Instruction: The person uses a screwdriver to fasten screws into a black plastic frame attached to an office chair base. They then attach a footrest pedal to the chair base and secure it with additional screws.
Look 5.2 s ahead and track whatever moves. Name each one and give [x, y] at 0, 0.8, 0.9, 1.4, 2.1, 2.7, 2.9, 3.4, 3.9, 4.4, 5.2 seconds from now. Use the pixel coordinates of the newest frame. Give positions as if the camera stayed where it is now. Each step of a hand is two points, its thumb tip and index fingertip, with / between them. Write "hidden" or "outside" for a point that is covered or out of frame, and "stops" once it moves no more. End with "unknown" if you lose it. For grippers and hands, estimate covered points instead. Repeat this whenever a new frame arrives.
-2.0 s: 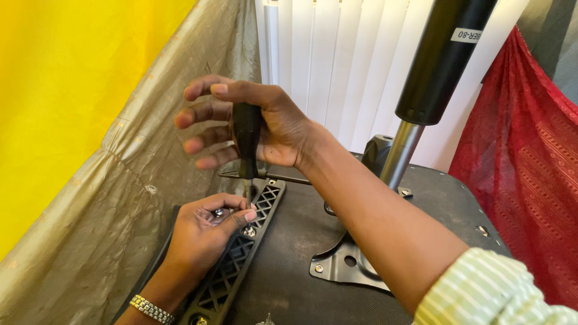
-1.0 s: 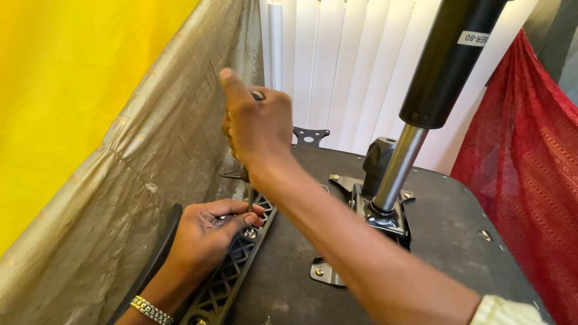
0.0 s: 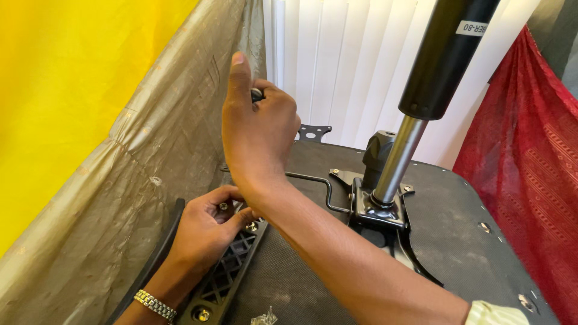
black-handled screwdriver: [256, 96] [249, 175] [248, 157] [262, 100] [264, 99] [241, 159] [229, 100] [238, 160] [251, 153] [254, 94] [241, 162]
left hand: [255, 212]/[256, 206] [254, 213]/[253, 205] [254, 210]/[255, 202] [247, 209]/[255, 202] [249, 213]/[255, 204] [250, 209]/[257, 202] [249, 207]/[252, 193] [249, 208]/[257, 202] [250, 209]/[251, 204] [251, 211]/[248, 201] [253, 212]/[250, 206]
right hand: [238, 63]/[236, 108] [251, 66]/[244, 118] [229, 68]/[228, 114] [233, 63]/[235, 117] [237, 63]/[235, 116] [202, 68]/[218, 110] [213, 74]/[207, 116] [187, 57]/[217, 109] [224, 53]/[239, 111] [237, 62]/[232, 107] [233, 70]/[217, 112]

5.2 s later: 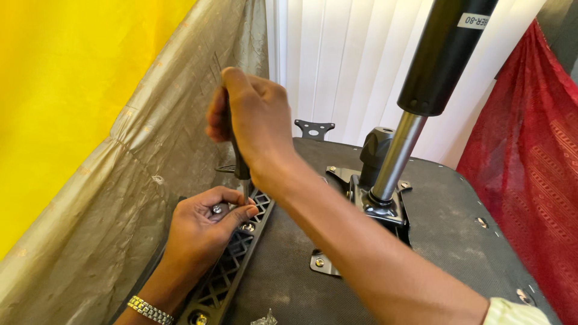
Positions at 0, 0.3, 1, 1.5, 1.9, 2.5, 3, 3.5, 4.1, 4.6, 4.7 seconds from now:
black-handled screwdriver: [241, 160] [240, 161] [240, 158] [250, 151] [247, 96] [246, 98] [246, 162] [245, 162] [245, 168] [243, 153] [246, 157]
right hand: [232, 64]/[216, 108] [206, 57]/[211, 105] [197, 62]/[219, 105] [215, 52]/[226, 96] [229, 63]/[224, 115] [221, 66]/[228, 128] [218, 60]/[232, 102] [206, 56]/[232, 112] [186, 68]/[237, 110] [211, 62]/[223, 107] [207, 61]/[225, 107]

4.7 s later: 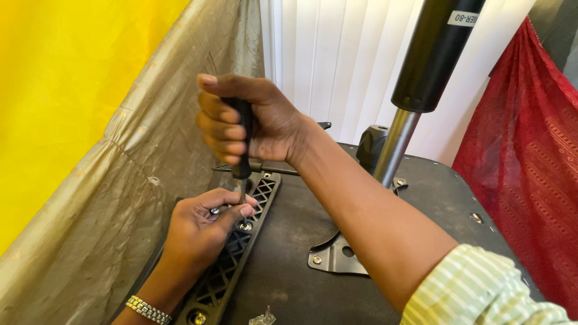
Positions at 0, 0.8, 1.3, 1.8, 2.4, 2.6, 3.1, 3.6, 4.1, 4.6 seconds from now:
black-handled screwdriver: [241, 158] [237, 177] [239, 167] [235, 158] [236, 156] [241, 167] [240, 156] [224, 117] [233, 169] [231, 109]
silver screw: [245, 226] [241, 228] [244, 227] [242, 227] [241, 226] [242, 226] [241, 227] [240, 227] [239, 226] [236, 234]
silver screw: [215, 210] [216, 212] [214, 213] [211, 211] [210, 211] [212, 212] [208, 212] [209, 217] [209, 215] [208, 224]
left hand: [248, 208]/[252, 201] [245, 209]/[251, 202] [245, 208]/[252, 206] [245, 208]/[246, 203] [246, 208]/[246, 202] [247, 209]/[250, 203] [241, 207]/[245, 202] [239, 210]/[242, 198] [246, 212]/[244, 210] [238, 218]/[245, 212]
right hand: [200, 63]/[219, 108] [195, 64]/[215, 113] [194, 66]/[236, 109] [194, 65]/[221, 117] [210, 58]/[215, 110] [209, 61]/[231, 101] [211, 64]/[227, 107] [195, 81]/[209, 146] [186, 85]/[251, 114] [210, 73]/[215, 126]

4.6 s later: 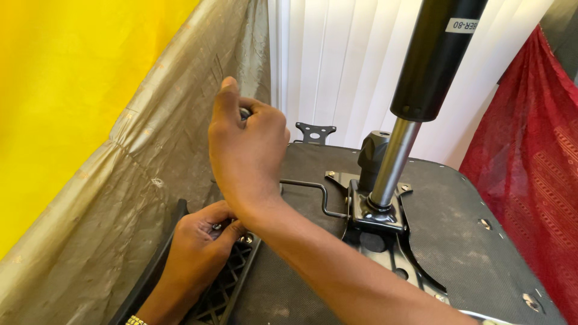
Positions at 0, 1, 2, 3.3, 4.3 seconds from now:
black-handled screwdriver: [244, 114] [333, 196] [358, 220] [371, 203] [332, 208]
silver screw: [246, 238] hidden [263, 227] stops
silver screw: [217, 227] hidden hidden [209, 187] hidden
left hand: [246, 221]/[253, 215] [283, 212]/[241, 216] [280, 199]/[247, 197] [214, 163]/[227, 169] [214, 135]/[255, 141]
right hand: [225, 78]/[228, 130] [255, 141]/[275, 175] [300, 182]/[303, 186] [310, 147]/[319, 149] [271, 167]/[275, 159]

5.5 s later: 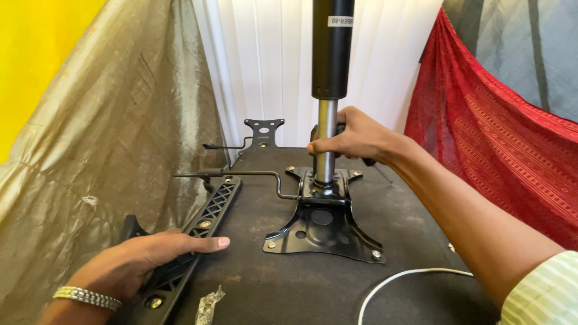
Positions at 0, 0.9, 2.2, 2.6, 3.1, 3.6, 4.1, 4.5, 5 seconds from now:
black-handled screwdriver: [368, 160] hidden [392, 178] [418, 207] [392, 224] [360, 178] [409, 201] [445, 250] [421, 241]
upside-down black office chair: [322, 206] [317, 188] [326, 194] [329, 193] [315, 195] [289, 197] [300, 213] [318, 227] [321, 223]
left hand: [220, 242]/[201, 253] [218, 177]/[212, 162] [327, 112]/[320, 139] [327, 128]/[319, 143] [284, 128]/[269, 136] [279, 126]/[266, 133] [283, 140]/[264, 147] [300, 154]/[277, 156] [279, 138]/[248, 150]
right hand: [312, 151]/[322, 148] [301, 134]/[315, 145] [347, 123]/[357, 153] [372, 137]/[377, 171] [303, 172]/[328, 201] [328, 157]/[331, 158] [328, 173]/[344, 186] [348, 189]/[360, 204] [352, 192]/[346, 180]

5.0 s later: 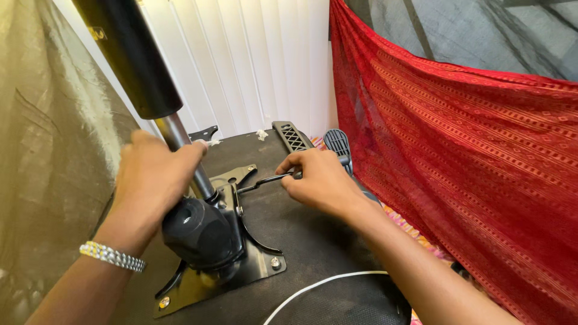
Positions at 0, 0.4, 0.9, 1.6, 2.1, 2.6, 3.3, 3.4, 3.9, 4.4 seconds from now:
black-handled screwdriver: [359, 210] [341, 209] [364, 199] [363, 199] [370, 200] [380, 199] hidden hidden hidden [378, 228]
silver screw: hidden hidden [303, 154] [306, 166] [312, 182] [315, 184] [316, 187] [316, 186] [317, 186] hidden
left hand: [198, 147]/[171, 166] [232, 159]/[203, 173] [302, 160]/[300, 152] [304, 184]/[301, 152] [303, 180]/[307, 169] [299, 180]/[298, 160] [299, 208]/[312, 157] [299, 207]/[313, 163] [303, 204]/[314, 163] [307, 206]/[318, 163]
right hand: [287, 181]/[282, 170] [280, 169]/[284, 171] [316, 158]/[311, 156] [308, 169]/[307, 164] [320, 178]/[317, 168] [328, 179]/[317, 171] [332, 204]/[313, 176] [334, 200]/[314, 174] [326, 191]/[322, 181] [316, 193]/[329, 191]

